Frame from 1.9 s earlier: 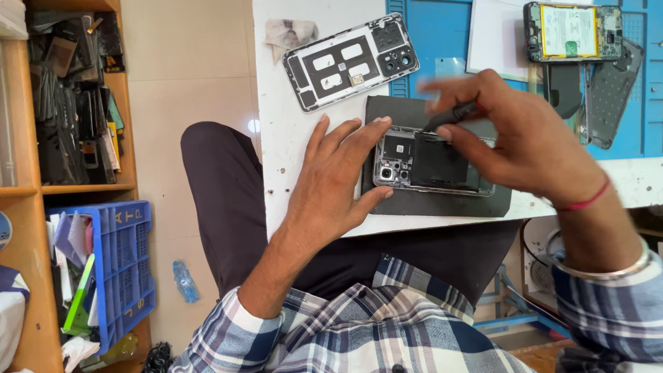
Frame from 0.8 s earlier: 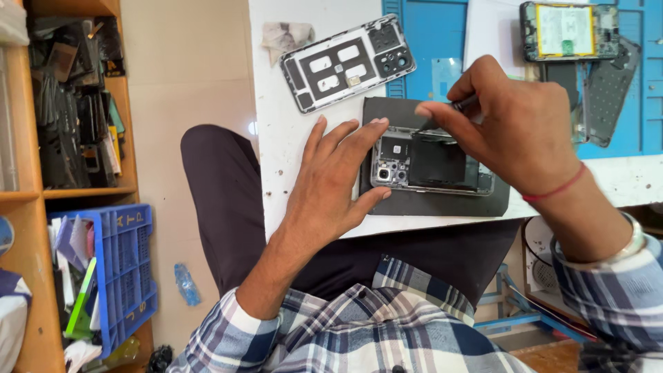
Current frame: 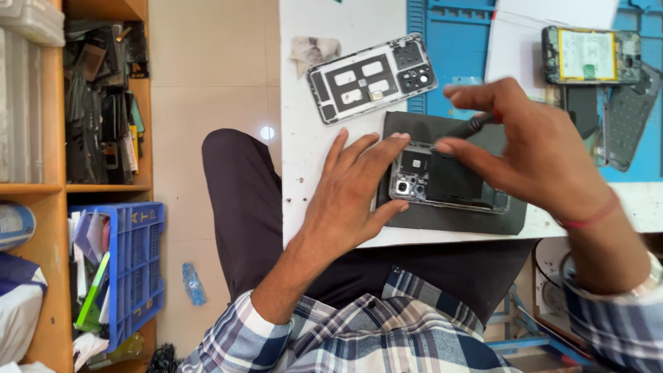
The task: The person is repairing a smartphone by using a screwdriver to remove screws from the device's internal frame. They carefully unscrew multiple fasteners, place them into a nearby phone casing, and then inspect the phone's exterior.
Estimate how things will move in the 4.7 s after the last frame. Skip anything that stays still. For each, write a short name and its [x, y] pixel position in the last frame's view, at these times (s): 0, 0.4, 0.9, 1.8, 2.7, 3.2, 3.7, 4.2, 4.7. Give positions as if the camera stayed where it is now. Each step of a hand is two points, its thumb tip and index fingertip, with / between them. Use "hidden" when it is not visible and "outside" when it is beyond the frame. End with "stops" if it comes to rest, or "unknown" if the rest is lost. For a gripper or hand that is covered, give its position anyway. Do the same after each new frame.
grey precision screwdriver with red cap: [474, 124] [470, 127] [370, 57] [339, 62] [371, 104] [367, 116] [362, 123] [430, 98] [442, 134]
left hand: [405, 208]/[403, 136] [405, 209]/[401, 136] [405, 209]/[403, 138] [404, 207]/[398, 133] [404, 207]/[394, 131] [404, 205]/[394, 130] [406, 206]/[394, 134] [405, 210]/[394, 131] [407, 206]/[393, 126]
right hand: [447, 149]/[475, 103] [445, 142]/[471, 116] [347, 71]/[349, 63] [326, 66]/[330, 55] [373, 110]/[355, 105] [370, 111]/[349, 101] [364, 116]/[354, 97] [411, 96]/[413, 90] [432, 134]/[426, 128]

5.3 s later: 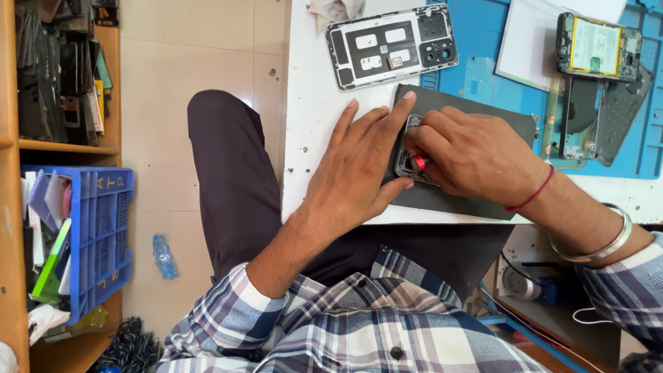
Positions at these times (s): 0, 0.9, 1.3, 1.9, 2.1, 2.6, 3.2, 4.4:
grey precision screwdriver with red cap: [423, 163] [481, 104] [527, 93] [477, 133] [473, 132] [467, 133] [461, 140] [431, 140]
left hand: [410, 186]/[405, 96] [413, 188]/[404, 95] [444, 216]/[439, 188] [586, 346]/[607, 347] [604, 354]/[628, 355] [607, 353]/[637, 351] [591, 331]/[630, 329] [406, 178]/[402, 126]
right hand: [423, 164]/[417, 141] [478, 113]/[475, 65] [506, 104]/[576, 76] [455, 146]/[536, 126] [452, 145]/[531, 127] [448, 144]/[531, 121] [437, 148]/[525, 135] [424, 150]/[443, 119]

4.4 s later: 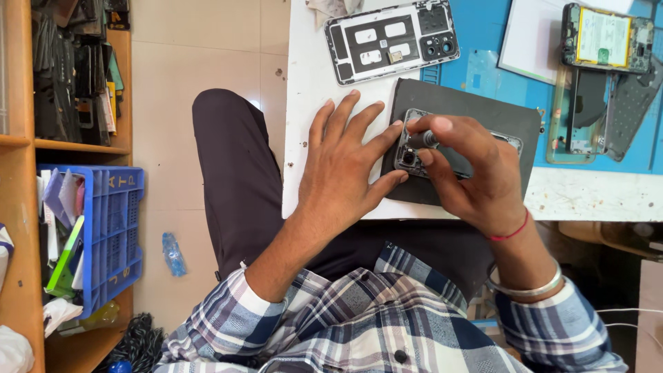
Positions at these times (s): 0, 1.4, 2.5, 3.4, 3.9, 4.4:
grey precision screwdriver with red cap: [426, 139] [427, 125] [434, 138] [486, 83] [390, 39] [430, 28]
right hand: [420, 149]/[436, 116] [412, 148]/[432, 114] [422, 156]/[438, 128] [474, 88]/outside [371, 50]/[390, 48] [413, 41]/[414, 34]

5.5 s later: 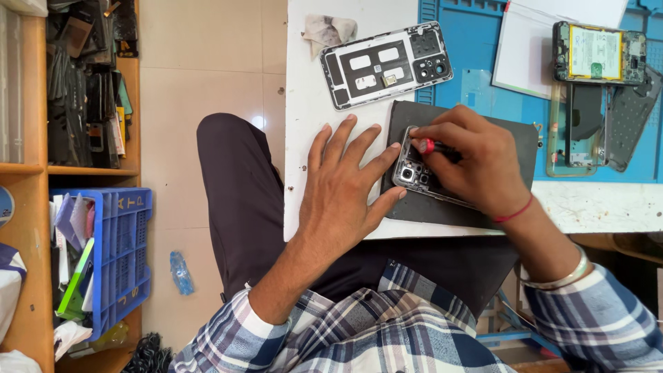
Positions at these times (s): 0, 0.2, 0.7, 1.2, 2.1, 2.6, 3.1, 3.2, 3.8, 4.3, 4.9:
grey precision screwdriver with red cap: [437, 148] [445, 138] [520, 98] [466, 85] [452, 93] [452, 97] [443, 118] [443, 126] [438, 113] [446, 109] [433, 121]
right hand: [426, 147]/[414, 130] [434, 145]/[423, 122] [510, 98]/[559, 66] [445, 96]/[523, 45] [428, 110]/[501, 59] [429, 112]/[502, 62] [421, 133]/[476, 97] [435, 134]/[482, 104] [417, 132]/[437, 107] [422, 126]/[453, 103] [417, 122]/[446, 93]

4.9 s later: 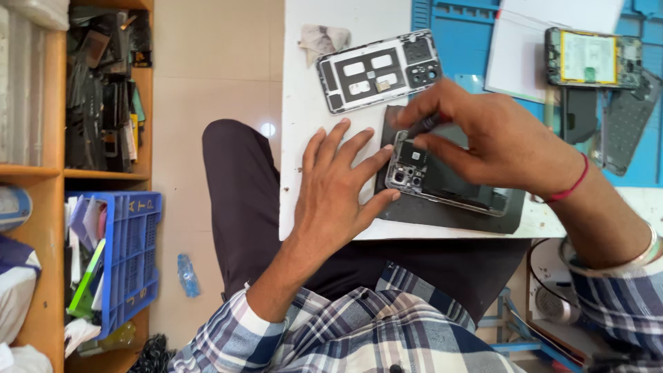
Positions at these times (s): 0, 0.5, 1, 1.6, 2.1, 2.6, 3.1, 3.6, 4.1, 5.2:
grey precision screwdriver with red cap: [429, 123] [430, 122] [436, 114] [478, 57] [375, 77] [355, 85] [548, 103] [444, 218] [432, 207] [451, 202]
right hand: [413, 125]/[441, 96] [401, 136]/[417, 107] [419, 136]/[416, 77] [461, 58]/outside [367, 84]/[384, 82] [361, 93]/[373, 82] [510, 118]/[518, 134] [429, 195]/[440, 194] [419, 188]/[428, 188] [428, 189]/[439, 187]

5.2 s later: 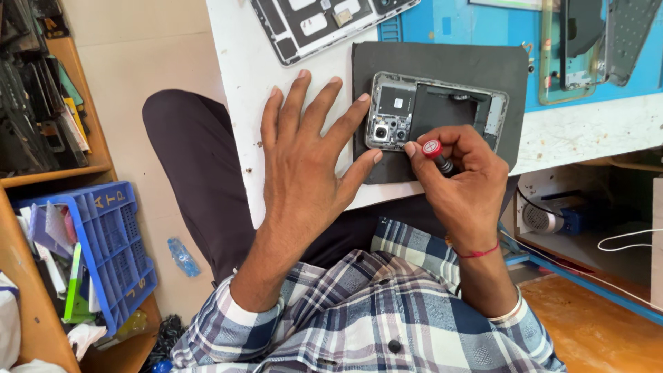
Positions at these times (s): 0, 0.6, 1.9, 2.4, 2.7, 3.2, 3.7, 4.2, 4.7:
grey precision screwdriver with red cap: [439, 157] [507, 176] [456, 133] [464, 132] [466, 133] [460, 135] [443, 151] [431, 142] [430, 135]
right hand: [412, 146]/[424, 142] [509, 173]/[568, 162] [422, 145]/[528, 128] [429, 142]/[538, 130] [431, 143]/[538, 130] [423, 149]/[523, 121] [427, 160]/[444, 135] [432, 171]/[456, 148] [423, 165]/[450, 133]

